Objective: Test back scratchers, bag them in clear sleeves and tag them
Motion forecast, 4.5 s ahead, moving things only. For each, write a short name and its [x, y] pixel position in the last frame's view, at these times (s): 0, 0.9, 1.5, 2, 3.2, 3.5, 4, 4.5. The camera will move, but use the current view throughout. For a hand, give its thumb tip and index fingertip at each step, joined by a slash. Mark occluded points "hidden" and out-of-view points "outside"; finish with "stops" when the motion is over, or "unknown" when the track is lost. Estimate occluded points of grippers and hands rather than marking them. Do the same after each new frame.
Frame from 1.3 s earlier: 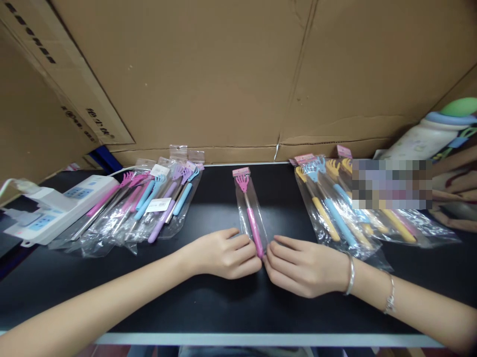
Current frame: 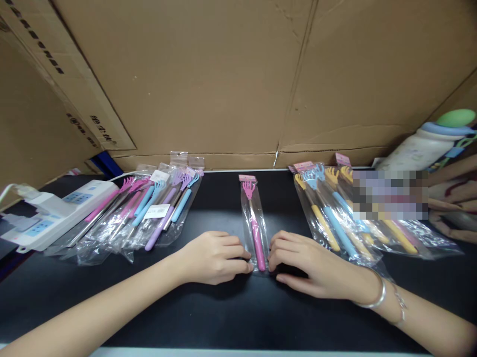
left hand: [241, 264]/[250, 269] [237, 267]/[243, 272] [235, 242]/[241, 248] [235, 242]/[241, 247] [236, 239]/[250, 235] stops
right hand: [280, 274]/[274, 274] [280, 277]/[276, 278] [282, 251]/[280, 255] [285, 253]/[281, 256] [270, 230]/[261, 225] [273, 237]/[262, 231] stops

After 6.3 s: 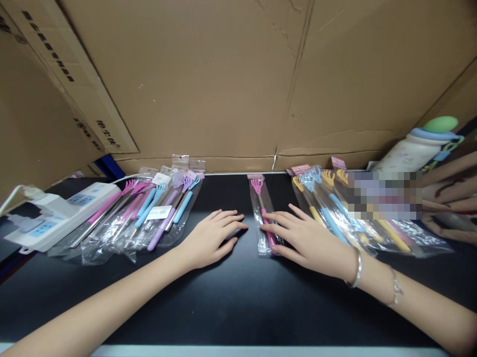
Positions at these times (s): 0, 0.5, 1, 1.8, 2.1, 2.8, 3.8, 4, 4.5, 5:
pink back scratcher in clear sleeve: [264, 214] [284, 207] stops
blue claw with telescopic metal rod: [191, 187] [191, 187] [191, 187] [191, 187] [191, 187] [194, 190] [252, 235] [254, 237] [254, 234] [274, 195]
light blue handle grip: [183, 207] [183, 207] [183, 207] [183, 205] [188, 203] [196, 203] [245, 247] [245, 249] [233, 230] [213, 200]
left hand: [235, 239]/[247, 229] [234, 239]/[247, 229] [234, 238]/[247, 228] [188, 200]/[178, 199] [193, 202]/[185, 200] [198, 206]/[196, 200] [240, 243]/[250, 240] [240, 244]/[250, 241] [228, 230]/[238, 222] [211, 203]/[217, 194]
right hand: [272, 246]/[260, 228] [298, 232]/[287, 217] [293, 237]/[289, 222] [279, 236]/[284, 245] [277, 239]/[283, 248] [274, 240]/[278, 248] [266, 239]/[258, 232] [267, 235]/[263, 235] [277, 229]/[267, 227] [294, 196]/[290, 194]

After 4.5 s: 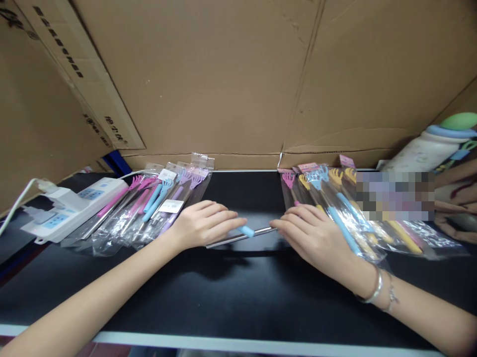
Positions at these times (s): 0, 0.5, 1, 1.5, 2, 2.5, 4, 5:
blue claw with telescopic metal rod: [261, 231] [282, 193] [294, 181] [291, 195] [286, 202] [281, 206] [278, 215] [272, 231]
light blue handle grip: [240, 227] [220, 197] [221, 202] [223, 203] [223, 203] [224, 205] [231, 219] [240, 231]
left hand: [234, 227]/[244, 220] [217, 199]/[223, 191] [219, 203]/[224, 197] [221, 206]/[227, 199] [219, 206]/[227, 200] [221, 207]/[228, 200] [232, 222]/[239, 217] [245, 236]/[245, 225]
right hand: [283, 228]/[273, 225] [301, 195]/[297, 192] [298, 197]/[295, 209] [292, 205]/[287, 201] [295, 206]/[292, 202] [292, 209]/[288, 205] [308, 207]/[288, 206] [280, 233]/[274, 230]

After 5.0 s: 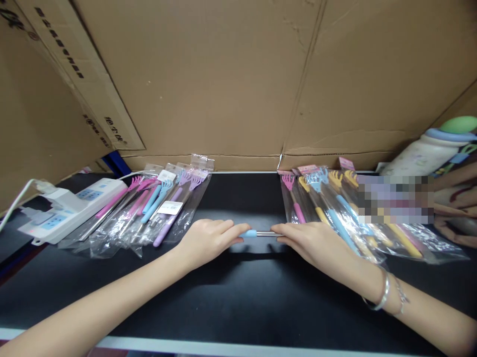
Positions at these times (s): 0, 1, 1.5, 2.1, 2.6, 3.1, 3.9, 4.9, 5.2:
blue claw with telescopic metal rod: [271, 234] [271, 233] [258, 179] [212, 196] [227, 205] [236, 221] [250, 195] [255, 201] [255, 199]
light blue handle grip: [238, 234] [242, 235] [229, 229] [257, 242] [282, 222] [285, 222] [336, 196] [428, 198] [427, 196]
left hand: [244, 238]/[244, 227] [245, 238]/[251, 232] [238, 216]/[242, 221] [254, 236]/[252, 231] [238, 230]/[247, 230] [229, 213]/[225, 218] [216, 197]/[206, 197] [127, 195]/[129, 199] [121, 195]/[125, 199]
right hand: [279, 235]/[273, 232] [283, 229]/[276, 229] [284, 226]/[271, 207] [261, 260]/[251, 231] [280, 225]/[275, 221] [286, 224]/[284, 218] [314, 194]/[309, 191] [401, 203]/[394, 195] unknown

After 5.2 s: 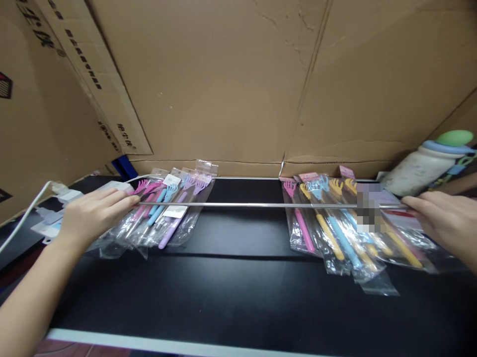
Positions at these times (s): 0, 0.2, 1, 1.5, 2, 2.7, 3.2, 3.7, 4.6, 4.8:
blue claw with telescopic metal rod: [257, 205] [259, 200] [255, 217] [253, 224] [253, 214] [264, 212] [261, 205] [260, 223] [254, 216] [253, 218]
light blue handle grip: [421, 206] [424, 205] [334, 223] [296, 228] [357, 219] [436, 223] [430, 216] [359, 227] [341, 221] [356, 222]
left hand: [131, 199]/[134, 202] [134, 196]/[137, 196] [222, 216]/[216, 216] [251, 225]/[241, 226] [203, 209]/[196, 208] [144, 196]/[141, 198] [144, 197]/[145, 196] [220, 220]/[213, 222] [218, 214]/[213, 215] [195, 213]/[191, 214]

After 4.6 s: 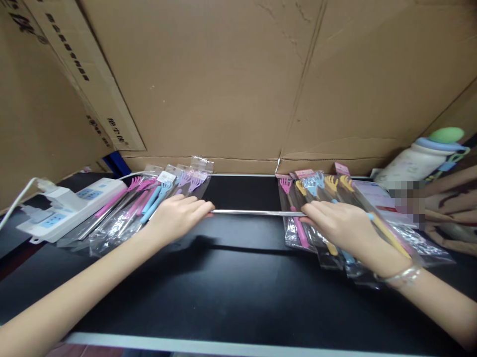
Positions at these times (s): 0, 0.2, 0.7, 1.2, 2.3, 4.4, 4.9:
light blue handle grip: [335, 216] [351, 218] [410, 214] [428, 214] [352, 221] [431, 223] [362, 211]
left hand: [213, 211]/[208, 212] [190, 209]/[186, 211] [139, 195]/[133, 199] [136, 195]/[130, 197] [199, 215]/[198, 212] [131, 203]/[138, 204] [167, 203]/[179, 204]
right hand: [301, 215]/[313, 220] [320, 217]/[330, 219] [373, 212]/[383, 210] [396, 208]/[395, 206] [321, 220]/[317, 222] [399, 222]/[394, 218] [338, 213]/[328, 209]

